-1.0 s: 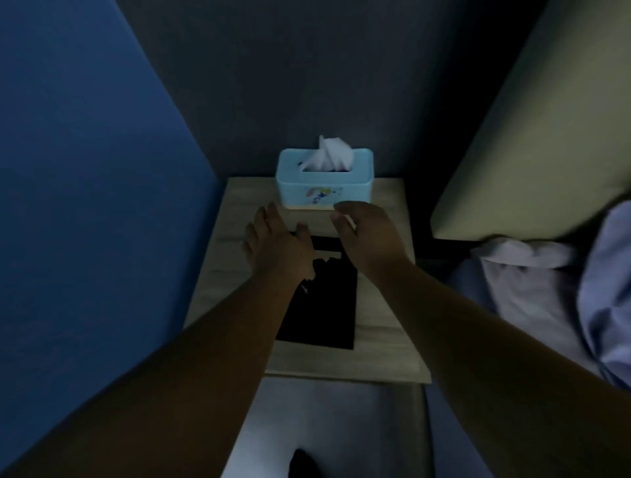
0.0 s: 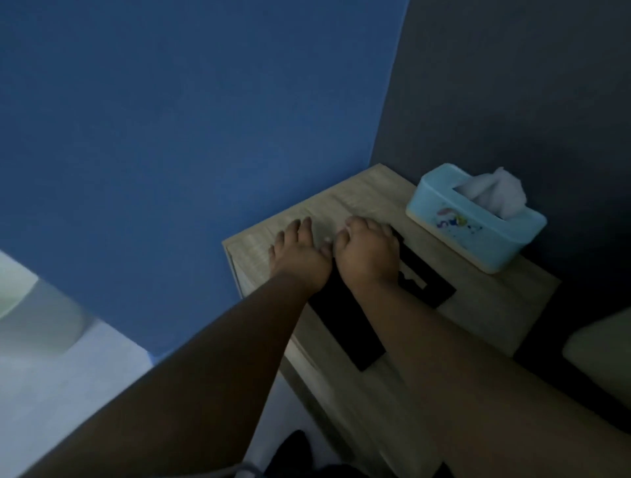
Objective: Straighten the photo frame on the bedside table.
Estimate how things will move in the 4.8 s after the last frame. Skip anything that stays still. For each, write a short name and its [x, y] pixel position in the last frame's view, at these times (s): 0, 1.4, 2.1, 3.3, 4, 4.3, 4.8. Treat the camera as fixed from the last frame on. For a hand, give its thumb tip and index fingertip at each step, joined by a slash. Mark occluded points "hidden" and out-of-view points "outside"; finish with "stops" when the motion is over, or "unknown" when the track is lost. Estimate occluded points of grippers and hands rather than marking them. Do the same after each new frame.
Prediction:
black-backed photo frame: [370, 294] [380, 258] [356, 230] [347, 232] [346, 229] [351, 220] [398, 231]
left hand: [327, 236]/[305, 214] [330, 235]/[303, 209] [313, 189]/[304, 183] [315, 169]/[306, 160] [317, 172]/[303, 149] [330, 157]/[317, 148] [367, 129]/[357, 133]
right hand: [344, 226]/[349, 221] [421, 289]/[426, 283] [407, 231]/[418, 229] [391, 231]/[388, 200] [373, 280]/[366, 247] [383, 271]/[373, 250] [434, 268]/[415, 263]

